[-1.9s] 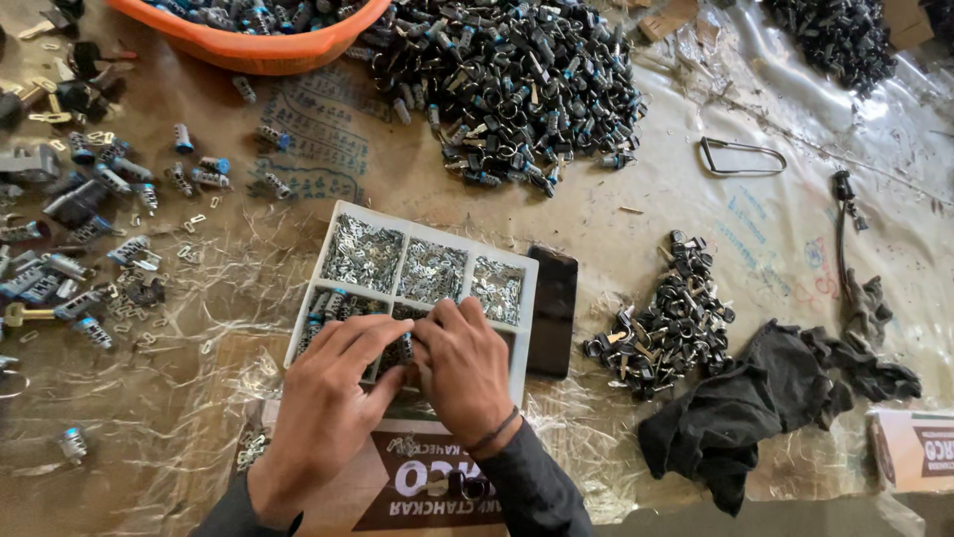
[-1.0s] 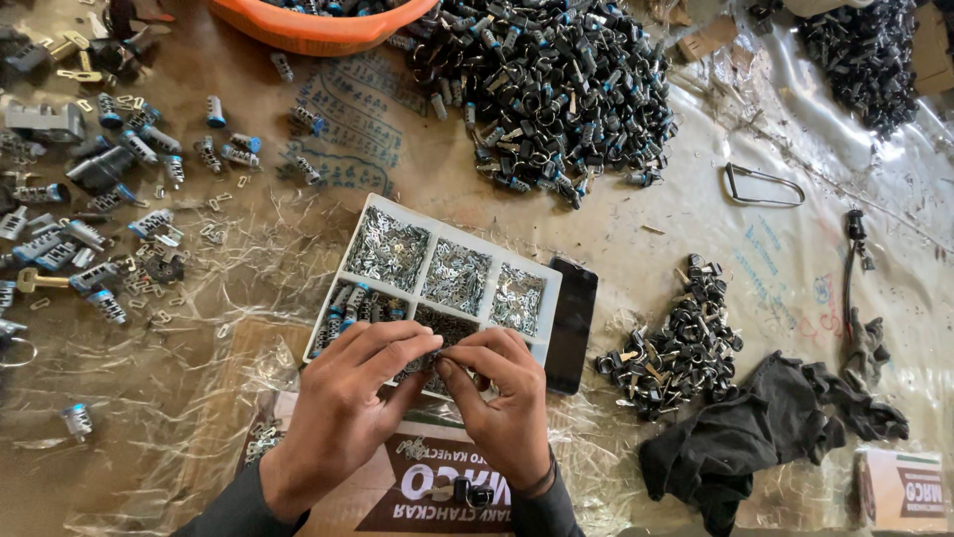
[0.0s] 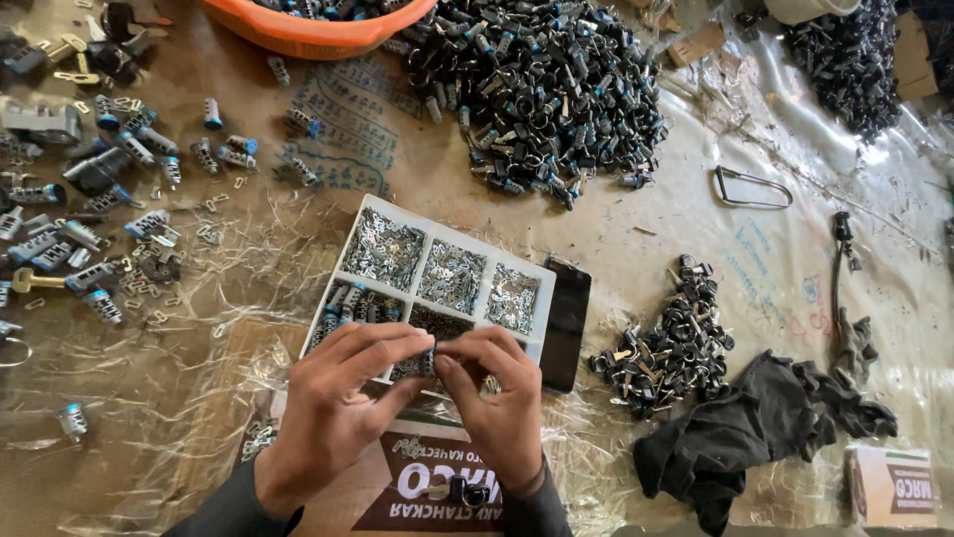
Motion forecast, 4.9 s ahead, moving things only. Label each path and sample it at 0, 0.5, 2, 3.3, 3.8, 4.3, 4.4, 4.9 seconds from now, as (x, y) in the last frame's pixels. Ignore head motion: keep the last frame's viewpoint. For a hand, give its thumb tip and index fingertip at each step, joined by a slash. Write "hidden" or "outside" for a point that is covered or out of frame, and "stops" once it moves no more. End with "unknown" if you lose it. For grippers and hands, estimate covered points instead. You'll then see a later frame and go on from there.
grey lock cylinder with blue cap: (426, 362) (479, 369) hidden (447, 383) (448, 375) (447, 375) (447, 379) (444, 387)
left hand: (414, 384)/(422, 340) (472, 386)/(476, 345) (449, 416)/(469, 380) (441, 406)/(442, 356) (440, 398)/(445, 349) (442, 401)/(441, 350) (448, 406)/(441, 352) (442, 411)/(439, 362)
right hand: (442, 361)/(447, 345) (477, 355)/(480, 340) (473, 408)/(475, 393) (470, 358)/(477, 350) (466, 385)/(469, 378) (475, 377)/(478, 363) (474, 379)/(478, 363) (470, 387)/(476, 363)

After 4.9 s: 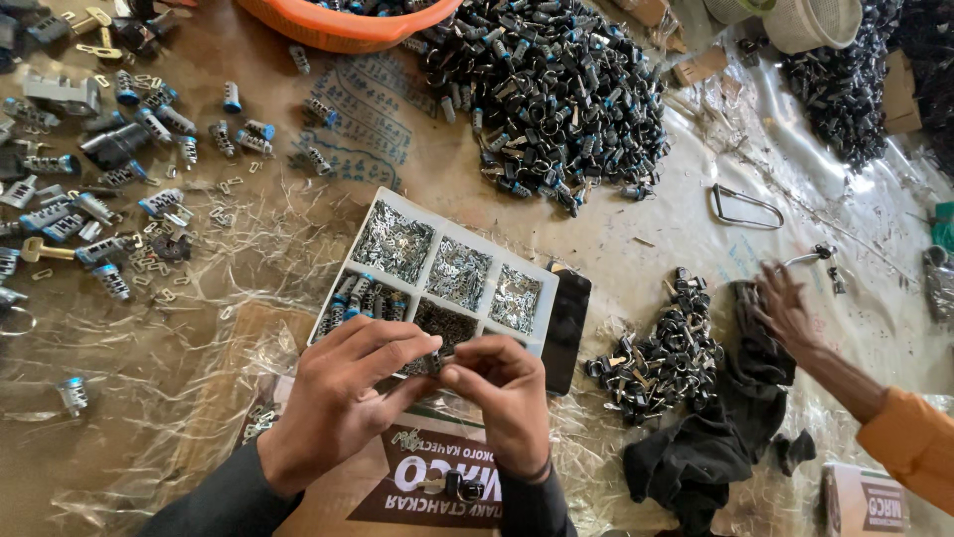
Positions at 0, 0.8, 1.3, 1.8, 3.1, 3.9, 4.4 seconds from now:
grey lock cylinder with blue cap: (431, 362) (418, 349) (413, 346) hidden (418, 334) (416, 336) hidden
left hand: (428, 385)/(428, 339) (414, 373)/(417, 324) (410, 366)/(408, 321) (405, 357)/(404, 314) (414, 351)/(416, 308) (415, 357)/(414, 312) (410, 361)/(409, 317)
right hand: (454, 368)/(461, 346) (439, 329)/(445, 326) (432, 345)/(432, 337) (415, 340)/(422, 334) (435, 323)/(436, 308) (432, 327)/(434, 327) (428, 335)/(428, 336)

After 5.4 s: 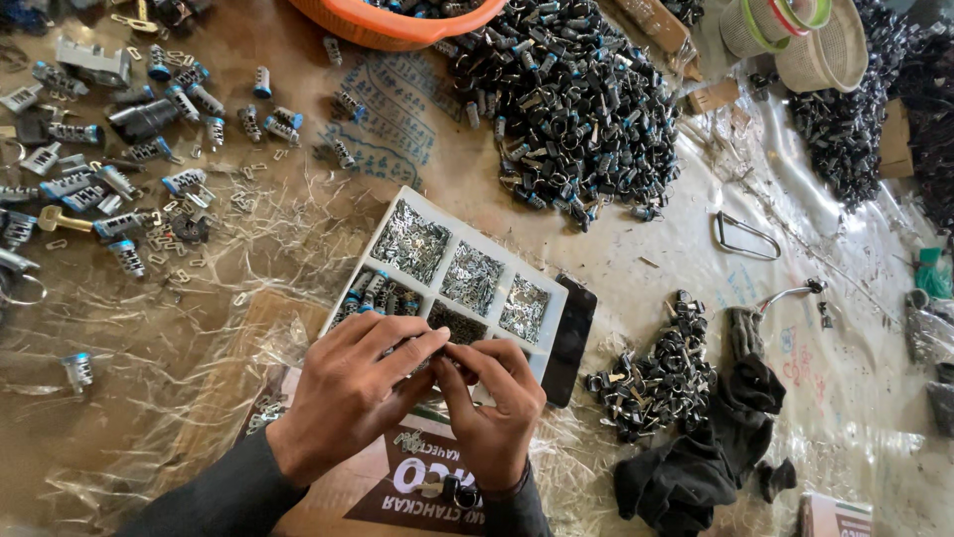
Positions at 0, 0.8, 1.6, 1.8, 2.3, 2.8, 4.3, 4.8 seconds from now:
grey lock cylinder with blue cap: hidden hidden (454, 372) (458, 371) (456, 360) (451, 362) (363, 483) outside
left hand: (430, 378)/(438, 329) (440, 377)/(456, 332) (447, 392)/(456, 346) (453, 389)/(459, 343) (452, 379)/(457, 333) (446, 381)/(453, 336) (374, 509)/(363, 445) outside
right hand: (442, 362)/(450, 344) (456, 357)/(459, 350) (478, 359)/(481, 347) (461, 360)/(465, 345) (471, 362)/(468, 359) (455, 363)/(460, 356) outside outside/(265, 496)

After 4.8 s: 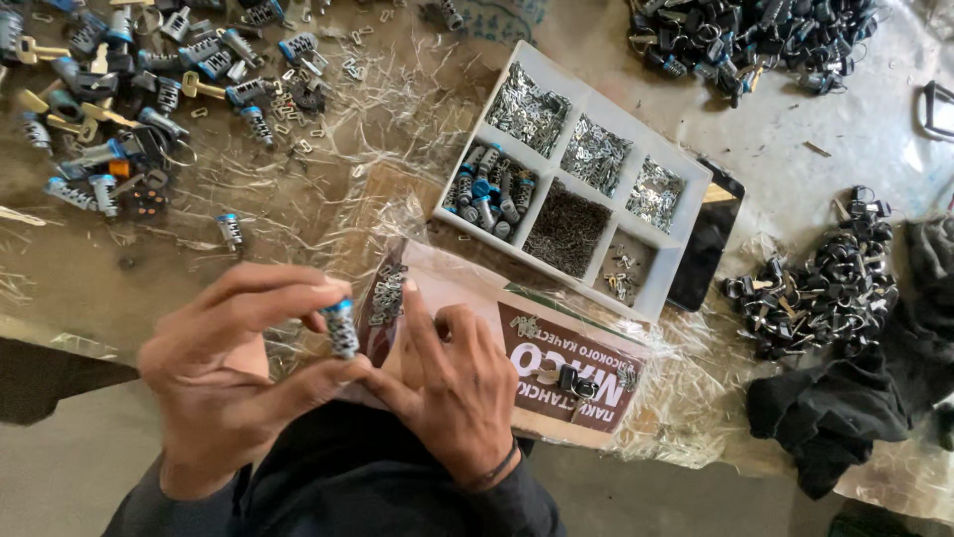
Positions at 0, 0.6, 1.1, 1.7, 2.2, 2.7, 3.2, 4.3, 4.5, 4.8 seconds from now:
grey lock cylinder with blue cap: (341, 328) (494, 372) (528, 404) (544, 420) (557, 433) (572, 443) (606, 439) (600, 437) (595, 437) (590, 433)
left hand: (359, 361)/(327, 289) (487, 395)/(498, 342) (516, 426)/(529, 373) (530, 441)/(549, 395) (543, 455)/(563, 409) (557, 466)/(578, 420) (592, 461)/(615, 415) (581, 456)/(605, 411) (575, 457)/(601, 410) (573, 455)/(596, 413)
right hand: (364, 373)/(413, 292) (509, 385)/(519, 377) (534, 401)/(561, 399) (547, 424)/(557, 418) (556, 439)/(555, 420) (598, 420)/(621, 410) (598, 422)/(670, 390) (604, 455)/(612, 447) (594, 450)/(600, 442) (586, 450)/(593, 440)

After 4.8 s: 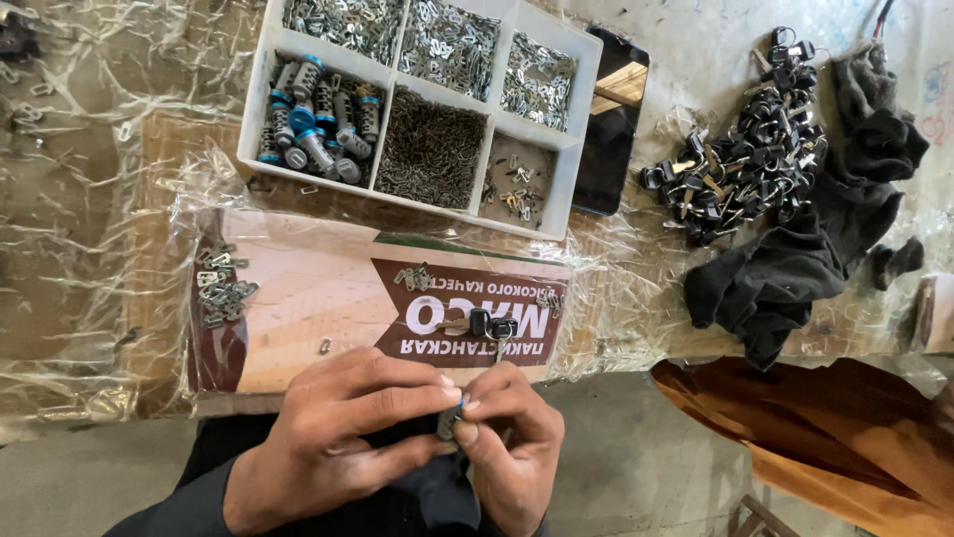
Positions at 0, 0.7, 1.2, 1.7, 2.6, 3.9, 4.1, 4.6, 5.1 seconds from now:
grey lock cylinder with blue cap: (449, 419) (475, 411) (491, 412) (458, 415) (394, 436) (379, 392) (383, 395) (394, 394) (408, 391)
left hand: (438, 448)/(446, 397) (467, 438)/(476, 383) (482, 439)/(496, 385) (446, 441)/(457, 383) (383, 466)/(387, 405) (374, 426)/(372, 359) (378, 428)/(376, 361) (386, 426)/(390, 363) (400, 421)/(407, 359)
right hand: (464, 430)/(472, 414) (488, 383)/(566, 323) (505, 421)/(528, 425) (471, 411)/(492, 411) (415, 406)/(427, 380) (409, 394)/(420, 386) (408, 392)/(433, 383) (408, 403)/(422, 395) (525, 337)/(555, 323)

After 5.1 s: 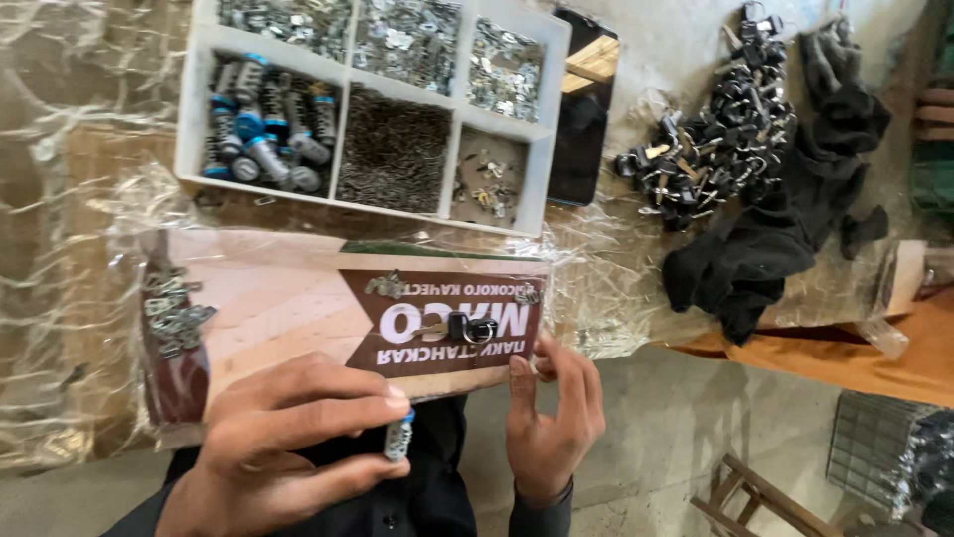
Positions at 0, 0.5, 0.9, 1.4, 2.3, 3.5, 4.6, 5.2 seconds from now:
grey lock cylinder with blue cap: (398, 436) (452, 429) (464, 427) (468, 452) (443, 460) (463, 442) (416, 435) (373, 400)
left hand: (392, 465)/(395, 404) (442, 458)/(452, 399) (455, 455)/(465, 398) (460, 481)/(469, 426) (429, 482)/(441, 430) (454, 470)/(467, 415) (409, 465)/(408, 409) (355, 416)/(362, 384)
right hand: (514, 357)/(544, 339) (484, 395)/(526, 344) (494, 385)/(507, 372) (491, 452)/(510, 460) (454, 453)/(469, 459) (503, 407)/(514, 400) (464, 439)/(497, 390) (456, 352)/(472, 322)

